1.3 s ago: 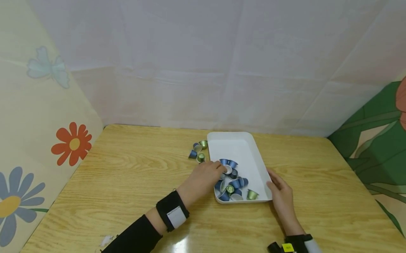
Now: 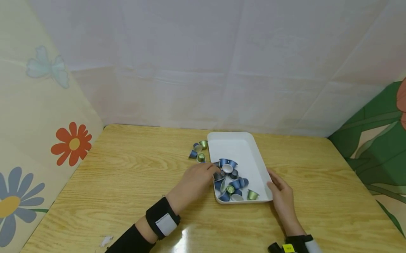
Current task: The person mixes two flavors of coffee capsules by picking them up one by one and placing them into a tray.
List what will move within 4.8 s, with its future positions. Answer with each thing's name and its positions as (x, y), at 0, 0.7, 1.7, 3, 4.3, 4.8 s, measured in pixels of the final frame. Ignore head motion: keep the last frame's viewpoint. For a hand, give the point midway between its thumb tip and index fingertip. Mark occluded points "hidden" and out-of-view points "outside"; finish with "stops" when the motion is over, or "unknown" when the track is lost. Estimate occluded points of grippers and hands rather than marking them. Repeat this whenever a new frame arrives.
green coffee capsule: hidden (206, 179) (208, 179) (205, 167) (226, 174) (229, 179)
left hand: (225, 176) (217, 177) (218, 183) (216, 167) (237, 175) (239, 181)

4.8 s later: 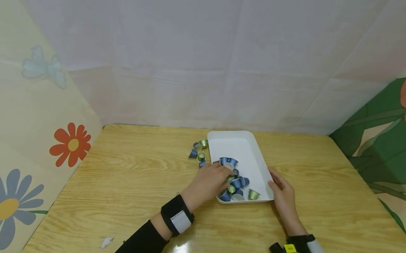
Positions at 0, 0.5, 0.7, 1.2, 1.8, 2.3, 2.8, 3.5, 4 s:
left hand: (240, 180) (240, 180) (239, 179) (233, 167) (214, 156) (206, 152) (202, 154) (202, 153) (207, 151)

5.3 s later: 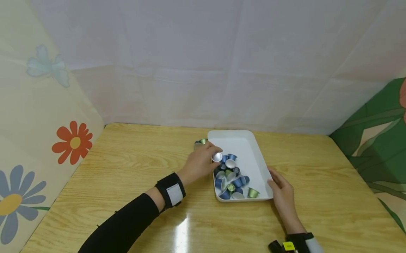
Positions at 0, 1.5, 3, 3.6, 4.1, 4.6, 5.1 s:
blue coffee capsule: (217, 157) (225, 177) stops
left hand: (229, 159) (238, 171) (211, 157) (210, 158) (209, 158) (207, 157) (212, 153)

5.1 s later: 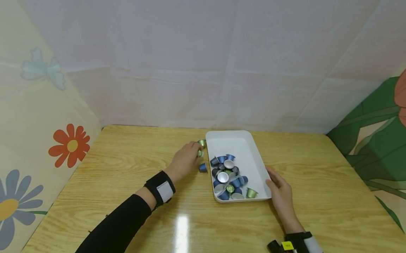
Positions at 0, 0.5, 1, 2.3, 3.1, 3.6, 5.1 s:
green coffee capsule: (200, 153) (207, 153) (215, 157) (236, 174) (228, 174) (223, 173) (223, 173)
left hand: (210, 154) (216, 154) (224, 157) (245, 176) (242, 175) (233, 169) (214, 166)

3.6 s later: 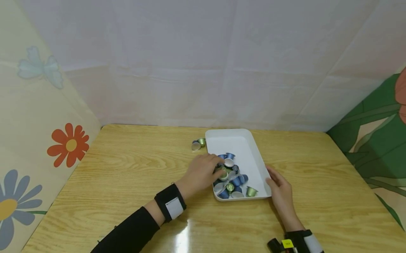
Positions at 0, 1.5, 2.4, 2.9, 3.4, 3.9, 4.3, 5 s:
blue coffee capsule: hidden (202, 165) (199, 166) (197, 164) (199, 162) (209, 164) (219, 170) (245, 188)
left hand: (233, 168) (214, 164) (210, 166) (208, 164) (210, 161) (220, 164) (229, 171) (256, 186)

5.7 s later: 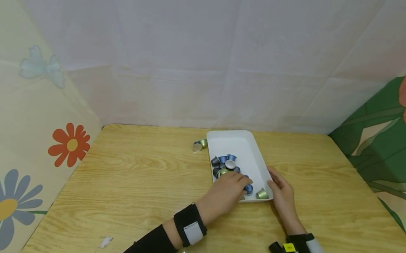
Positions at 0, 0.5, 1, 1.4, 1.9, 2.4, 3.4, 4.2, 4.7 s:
left hand: (257, 187) (253, 183) (240, 168) (226, 156) (211, 147) (206, 145) (206, 146) (206, 150) (202, 149)

